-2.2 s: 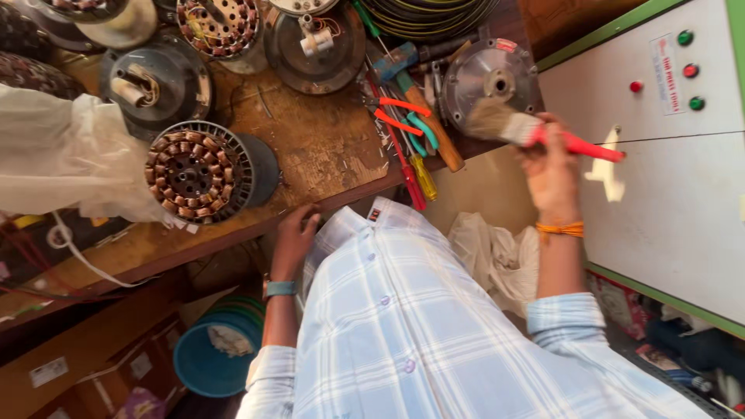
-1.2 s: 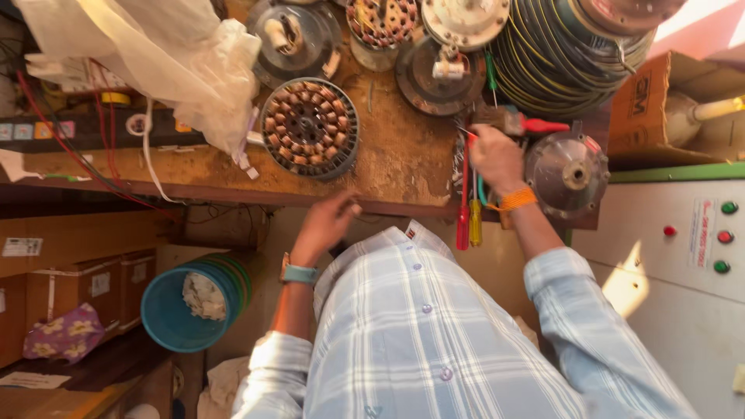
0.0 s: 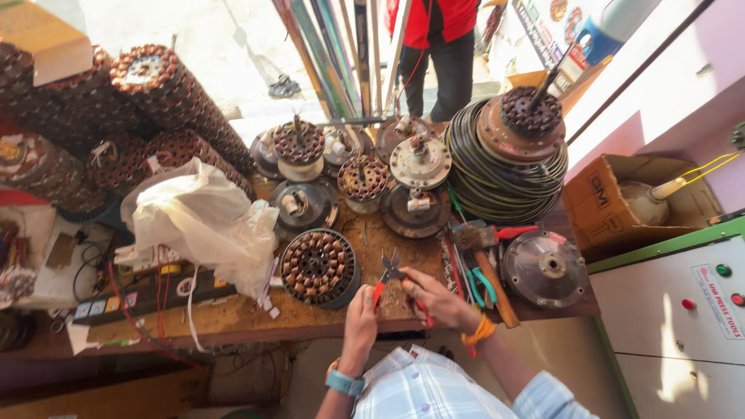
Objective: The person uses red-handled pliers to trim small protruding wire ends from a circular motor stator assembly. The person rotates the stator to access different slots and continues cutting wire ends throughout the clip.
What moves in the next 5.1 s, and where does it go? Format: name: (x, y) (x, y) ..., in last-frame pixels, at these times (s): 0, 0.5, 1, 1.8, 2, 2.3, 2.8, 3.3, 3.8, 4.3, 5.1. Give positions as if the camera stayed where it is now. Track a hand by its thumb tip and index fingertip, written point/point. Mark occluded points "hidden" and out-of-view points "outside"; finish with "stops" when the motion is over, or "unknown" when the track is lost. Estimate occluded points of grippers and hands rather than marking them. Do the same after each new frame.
red-handled cutting pliers: (392, 283) (389, 305) (377, 302) (368, 318) (363, 311) (360, 314) (363, 313) (361, 313) (355, 311) (358, 315) (367, 309)
copper-wound motor stator: (317, 264) (317, 264) (317, 264) (317, 268) (317, 268) (321, 266) (334, 263) stops
left hand: (368, 289)/(376, 303) (359, 306)/(375, 313) (356, 310)/(376, 321) (290, 287)/(296, 286) (287, 267)/(293, 264) (294, 238)/(288, 237) (332, 224)/(344, 222) (319, 225)/(329, 224) (323, 230)/(328, 225) (338, 242)/(338, 230) (347, 239)/(344, 227)
right hand: (406, 285)/(395, 279) (404, 313)/(393, 299) (399, 302)/(389, 298) (394, 315)/(382, 310) (388, 310)/(376, 306) (383, 312)/(374, 312) (389, 313)/(375, 312) (383, 313)/(378, 308) (382, 312)/(368, 312) (380, 315)/(378, 315) (393, 307)/(388, 310)

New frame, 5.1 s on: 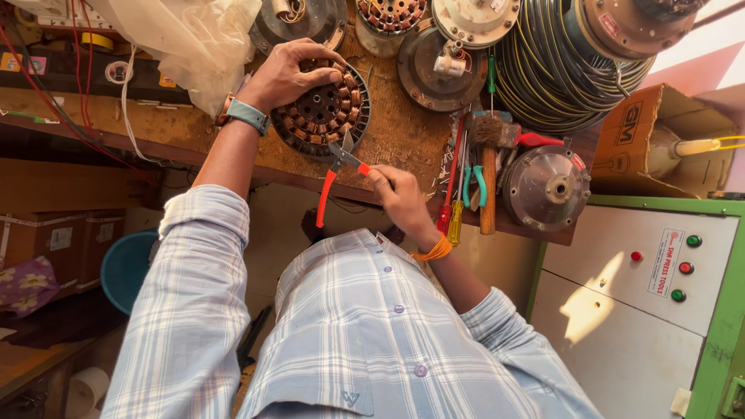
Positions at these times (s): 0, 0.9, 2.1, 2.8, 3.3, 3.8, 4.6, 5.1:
red-handled cutting pliers: (342, 168) (355, 163) (350, 167) (357, 168) (384, 163) (481, 168) (443, 162) (402, 149)
left hand: (343, 74)/(344, 57) (273, 147)/(273, 148) (309, 148)/(261, 126) (341, 123)/(262, 104) (334, 130)/(271, 104) (354, 145)/(327, 51) (362, 163)/(347, 113) (397, 179)/(405, 195)
right hand: (373, 174)/(366, 176) (386, 163)/(378, 162) (360, 175)/(335, 199) (361, 189)/(353, 197) (381, 185)/(383, 192) (463, 172)/(459, 179) (436, 173)/(406, 176) (414, 160)/(407, 143)

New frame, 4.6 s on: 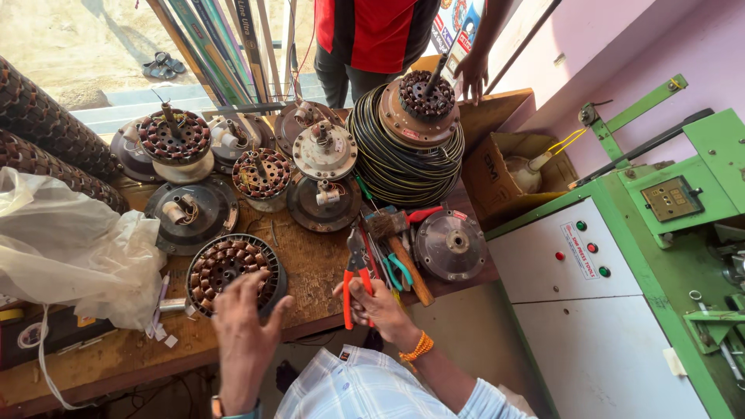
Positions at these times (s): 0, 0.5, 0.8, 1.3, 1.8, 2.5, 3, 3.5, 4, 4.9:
red-handled cutting pliers: (356, 270) (317, 277) (314, 291) (287, 324) (284, 326) (282, 327) (282, 331) (279, 327) (272, 327) (276, 315)
left hand: (292, 303)/(262, 270) (324, 302)/(337, 312) (298, 317)/(313, 338) (188, 326)/(214, 316) (228, 291)/(209, 282) (255, 302)/(220, 260) (258, 308)/(234, 269) (256, 307)/(234, 267) (253, 314)/(236, 270) (240, 331)/(210, 326)
right hand: (353, 282)/(334, 295) (329, 281)/(320, 270) (333, 293)/(324, 280) (312, 317)/(299, 317) (311, 320)/(300, 318) (309, 319)/(297, 321) (309, 326)/(300, 323) (309, 320)/(296, 323) (294, 325)/(290, 316) (297, 324)/(288, 303)

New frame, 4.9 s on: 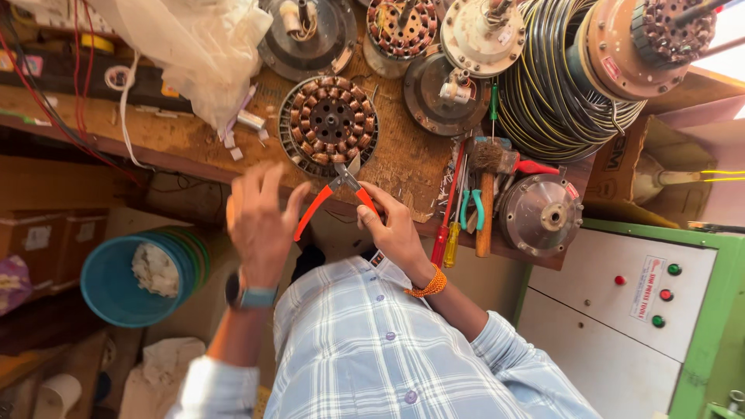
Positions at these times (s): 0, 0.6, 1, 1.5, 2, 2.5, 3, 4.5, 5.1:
red-handled cutting pliers: (343, 187) (356, 188) (349, 191) (352, 194) (415, 205) (466, 204) (408, 171) (357, 202) (352, 197)
left hand: (308, 185)/(282, 164) (345, 253)/(342, 258) (324, 167)/(299, 130) (343, 159)/(286, 86) (363, 176)/(350, 76) (352, 174)/(347, 74) (383, 208)/(403, 213) (346, 102)/(335, 79) (345, 105)/(338, 77)
right hand: (360, 208)/(359, 182) (361, 204)/(342, 200) (347, 209)/(331, 218) (339, 213)/(348, 221) (399, 220)/(390, 219) (451, 208)/(437, 206) (417, 179)/(411, 162) (382, 206)/(370, 198) (375, 206)/(366, 196)

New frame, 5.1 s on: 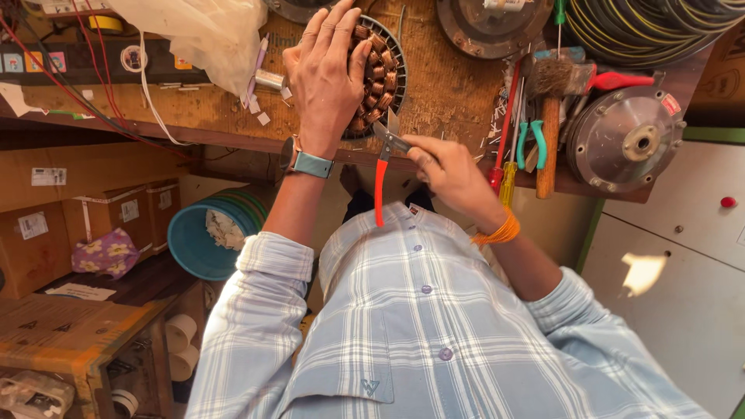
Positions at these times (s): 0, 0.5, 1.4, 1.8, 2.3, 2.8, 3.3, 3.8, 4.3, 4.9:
red-handled cutting pliers: (389, 149) (381, 144) (374, 143) (382, 140) (383, 141) (386, 140) (403, 137) (485, 130) (485, 115) (398, 113)
copper-wound motor stator: (349, 76) (351, 76) (345, 73) (345, 73) (345, 73) (347, 70) (349, 66) (348, 66) (344, 60) (344, 60)
left hand: (365, 41)/(352, 6) (367, 45)/(351, 10) (322, 67)/(310, 53) (370, 207)/(371, 210) (332, 166)/(331, 155) (369, 109)/(290, 85) (372, 108)/(287, 82) (372, 105)/(289, 78) (341, 129)/(343, 117) (371, 134)/(389, 158)
right hand: (414, 157)/(404, 144) (396, 139)/(397, 130) (395, 167)/(383, 133) (400, 163)/(389, 131) (397, 148)/(359, 177) (392, 153)/(368, 178) (400, 163)/(413, 166) (475, 157)/(454, 157) (507, 129)/(482, 115) (418, 133)/(415, 105)

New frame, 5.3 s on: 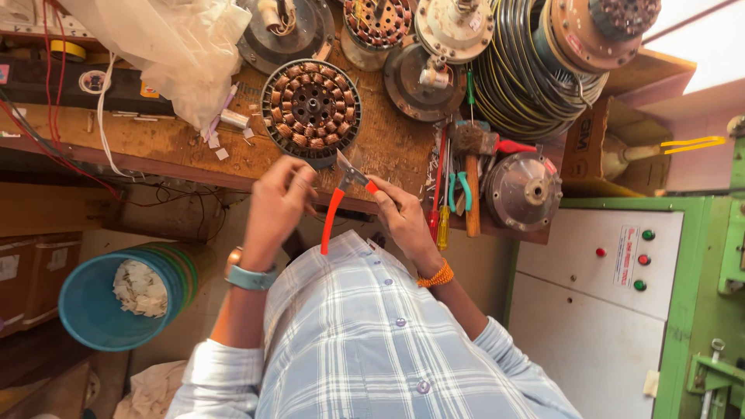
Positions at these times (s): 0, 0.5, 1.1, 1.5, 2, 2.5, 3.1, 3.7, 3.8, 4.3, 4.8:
red-handled cutting pliers: (349, 185) (346, 178) (347, 177) (340, 182) (346, 181) (337, 181) (347, 178) (350, 170) (347, 168) (352, 167) (354, 164)
copper-wound motor stator: (311, 105) (311, 105) (311, 105) (310, 116) (309, 115) (311, 118) (320, 118) (322, 113) (321, 113) (317, 103) (317, 103)
left hand: (309, 169)/(312, 174) (283, 108)/(285, 110) (295, 69)/(284, 55) (337, 89)/(326, 73) (344, 94)/(329, 73) (348, 100)/(328, 79) (358, 106)/(338, 74) (364, 106)/(342, 71) (360, 100)/(339, 66) (350, 221)/(345, 220) (325, 188)/(315, 194)
right hand: (378, 195)/(368, 180) (373, 190)/(362, 174) (380, 182)/(360, 174) (372, 198)/(360, 182) (380, 192)/(363, 180) (362, 194)/(355, 178) (377, 187)/(367, 172) (380, 176)/(364, 180) (377, 172)/(361, 177) (376, 176)/(363, 169) (364, 170)/(336, 192)

